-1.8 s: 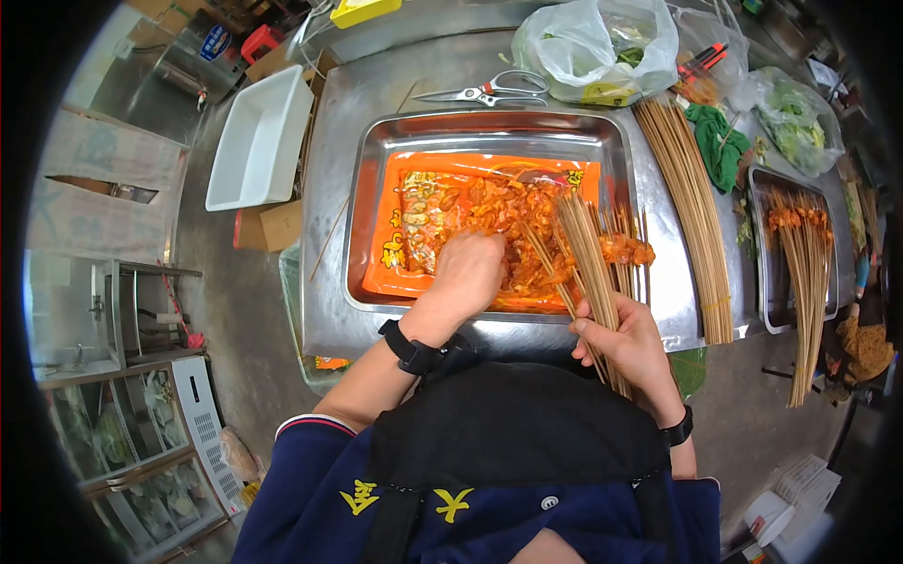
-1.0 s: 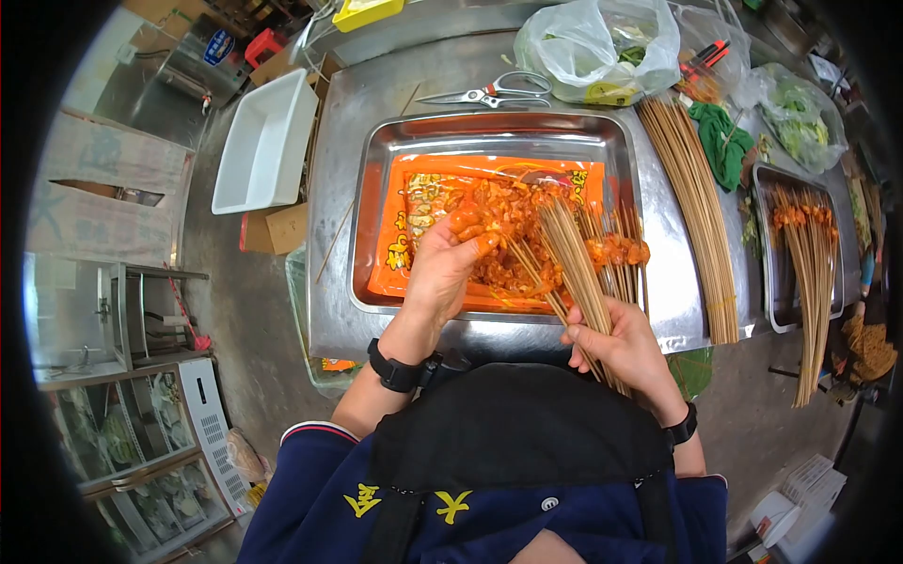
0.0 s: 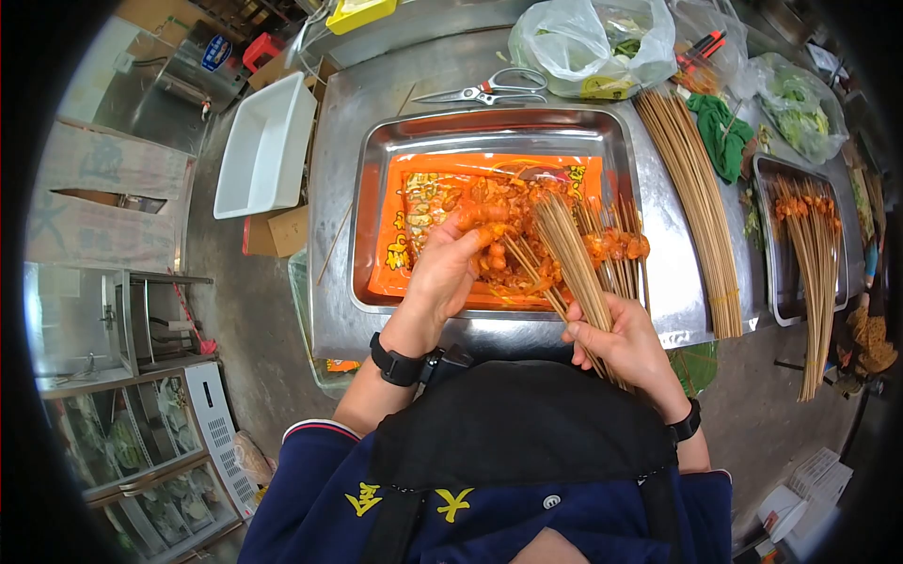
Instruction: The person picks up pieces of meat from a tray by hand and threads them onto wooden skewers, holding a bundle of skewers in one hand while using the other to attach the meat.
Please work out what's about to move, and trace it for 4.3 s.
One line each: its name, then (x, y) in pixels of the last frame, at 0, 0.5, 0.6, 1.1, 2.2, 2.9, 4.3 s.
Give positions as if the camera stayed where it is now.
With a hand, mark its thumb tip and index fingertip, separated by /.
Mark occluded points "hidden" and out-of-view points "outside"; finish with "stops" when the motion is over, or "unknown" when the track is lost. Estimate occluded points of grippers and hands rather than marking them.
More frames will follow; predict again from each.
marinated meat piece: (478, 219) (481, 226) (483, 227) (493, 228) (528, 252) hidden hidden
left hand: (488, 224)/(497, 205) (480, 219)/(494, 209) (483, 220)/(496, 208) (494, 228)/(509, 218) (535, 251)/(540, 250) (515, 250)/(529, 246) (517, 246)/(525, 245)

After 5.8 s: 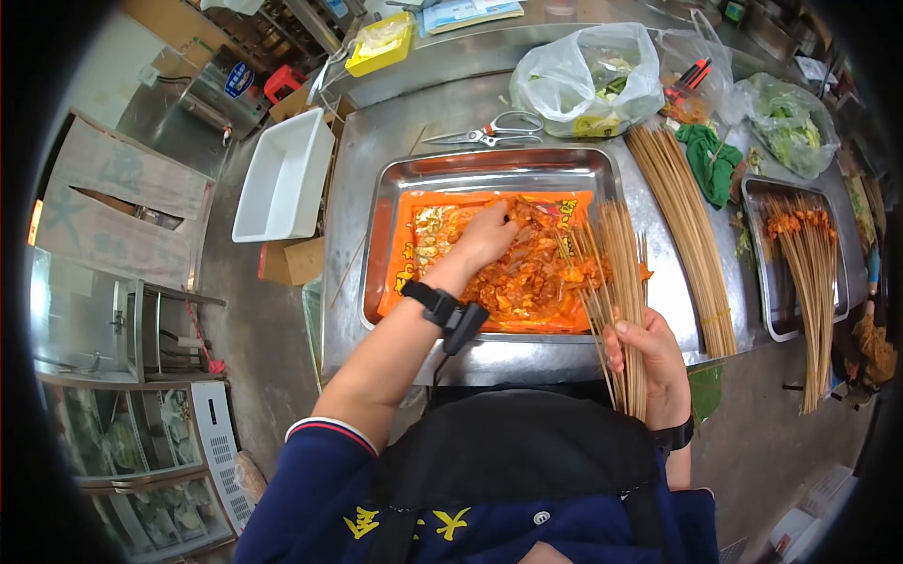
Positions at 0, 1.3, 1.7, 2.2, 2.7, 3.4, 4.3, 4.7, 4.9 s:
bundle of wooden skewers: (626, 303) (619, 325) (594, 310) (590, 310) (589, 297) (562, 293) stops
orange packet with marinated meat: (494, 261) (490, 247) stops
left hand: (516, 220)/(512, 206) (548, 299)/(549, 279) (512, 315)/(516, 306) (418, 261)/(433, 248) (484, 272)/(472, 259) (473, 260)/(478, 248) (463, 244)/(474, 238) (471, 252)/(483, 249) (475, 253)/(487, 253)
right hand: (620, 323)/(614, 317) (609, 337)/(606, 332) (583, 328)/(582, 327) (578, 322)/(576, 320) (579, 318)/(575, 318) (556, 323)/(555, 324) (554, 330)/(553, 328) stops

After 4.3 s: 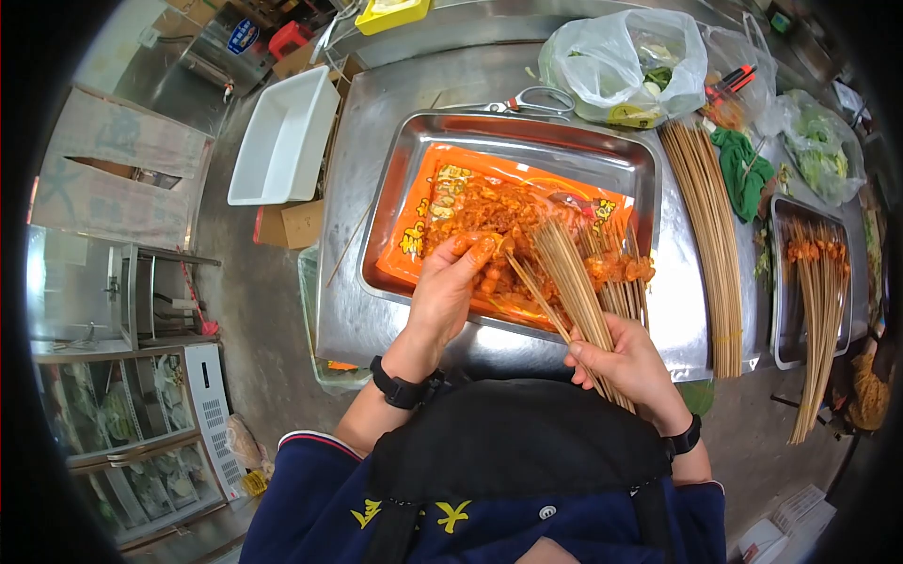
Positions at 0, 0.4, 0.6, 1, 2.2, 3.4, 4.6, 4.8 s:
marinated meat piece: (485, 245) (493, 255) (500, 258) (490, 249) (533, 286) (542, 260) hidden hidden
left hand: (483, 241)/(495, 235) (491, 250)/(504, 246) (495, 251)/(508, 250) (477, 247)/(490, 241) (538, 280)/(549, 276) (554, 257)/(561, 265) (532, 258)/(537, 263) (531, 260)/(535, 263)

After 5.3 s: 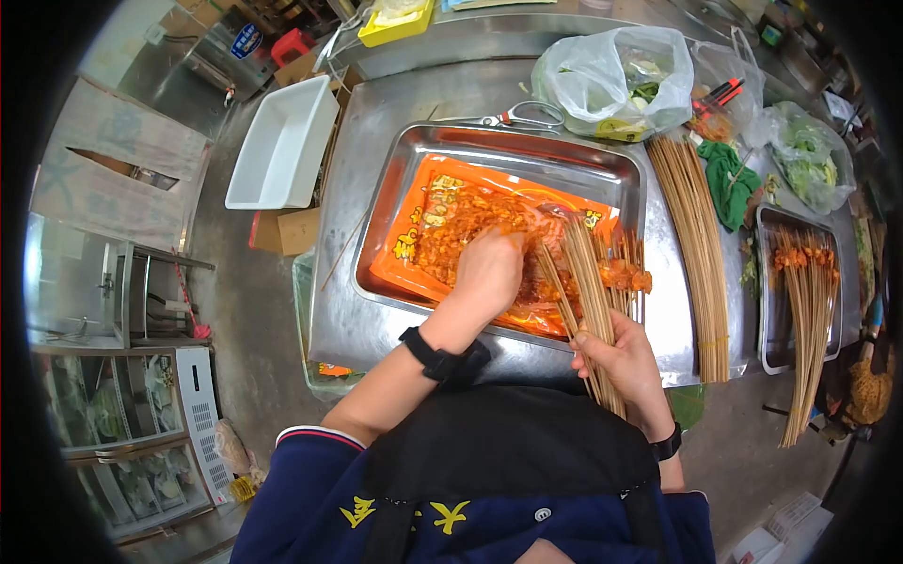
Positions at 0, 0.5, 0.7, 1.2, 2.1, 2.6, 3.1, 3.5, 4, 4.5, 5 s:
bundle of wooden skewers: (597, 310) (599, 311) (593, 312) (579, 312) (576, 315) (579, 315) (579, 315) (579, 313) (583, 310) (585, 308) (569, 314)
marinated meat piece: hidden hidden (517, 259) (495, 253) (495, 249) (506, 261) (505, 256) (510, 263) (530, 285) (539, 282) hidden
left hand: (514, 250)/(520, 241) (521, 285)/(524, 262) (513, 277)/(514, 263) (498, 249)/(515, 246) (498, 244)/(514, 235) (505, 255)/(521, 248) (495, 249)/(510, 238) (503, 257)/(518, 247) (529, 283)/(544, 281) (547, 281)/(552, 282) (530, 269)/(534, 276)
right hand: (580, 334)/(577, 328) (583, 336)/(580, 330) (577, 339)/(576, 333) (566, 346)/(566, 339) (565, 348)/(562, 341) (565, 347)/(564, 340) (565, 347)/(563, 340) (564, 346)/(563, 339) (566, 340)/(566, 335) (573, 344)/(569, 337) (560, 345)/(554, 337)

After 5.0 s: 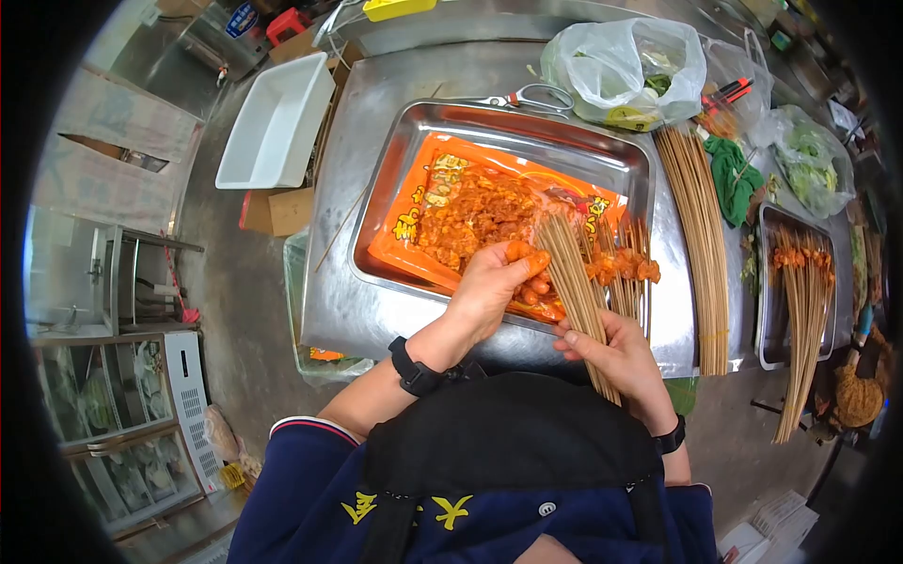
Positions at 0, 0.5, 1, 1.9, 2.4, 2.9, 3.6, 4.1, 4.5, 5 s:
bundle of wooden skewers: (580, 302) (589, 302) (591, 301) (602, 300) (602, 302) (601, 303) (589, 302) (591, 301) (596, 298) (608, 293)
marinated meat piece: hidden hidden hidden hidden hidden hidden (505, 234) (522, 247) (544, 277) (566, 260)
left hand: (541, 253)/(545, 261) (534, 256)/(536, 264) (538, 255)/(541, 264) (515, 231)/(507, 223) (524, 237)/(521, 222) (526, 269)/(525, 249) (506, 228)/(521, 223) (520, 239)/(531, 237) (551, 274)/(560, 271) (580, 261)/(584, 260)
right hand: (570, 333)/(564, 325) (575, 332)/(573, 328) (577, 339)/(576, 333) (585, 332)/(584, 327) (586, 333)/(584, 328) (585, 335)/(582, 328) (574, 341)/(573, 337) (575, 340)/(576, 333) (579, 337)/(579, 330) (598, 338)/(592, 332)

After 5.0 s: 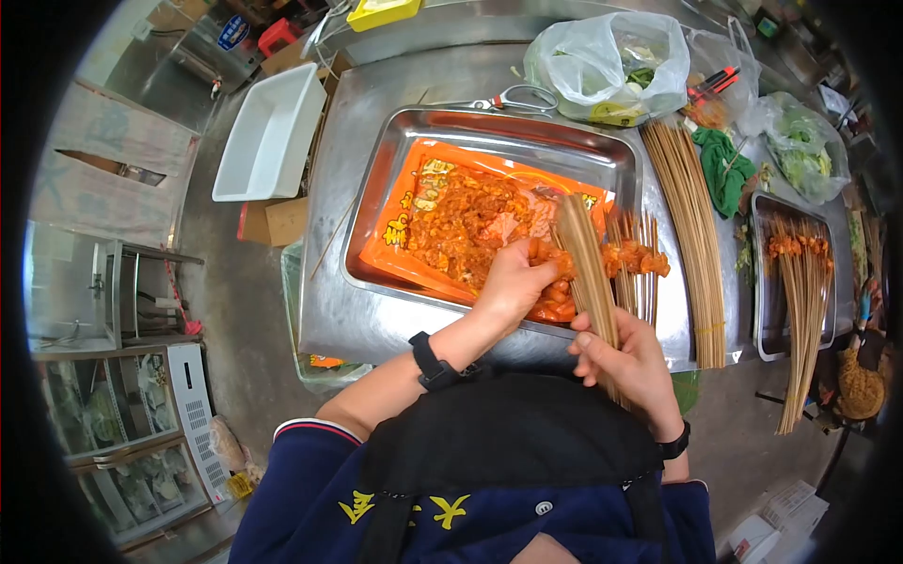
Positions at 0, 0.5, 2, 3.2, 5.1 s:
bundle of wooden skewers: (594, 289) (575, 297) (590, 293) stops
marinated meat piece: hidden hidden (472, 235) (487, 218) (500, 233)
left hand: (565, 259)/(570, 258) (533, 252)/(543, 257) (487, 243)/(488, 237) (492, 216)/(502, 213) (508, 226)/(519, 225)
right hand: (585, 334)/(580, 328) (563, 335)/(558, 329) (574, 326)/(574, 318) (567, 334)/(567, 329) (571, 332)/(571, 325)

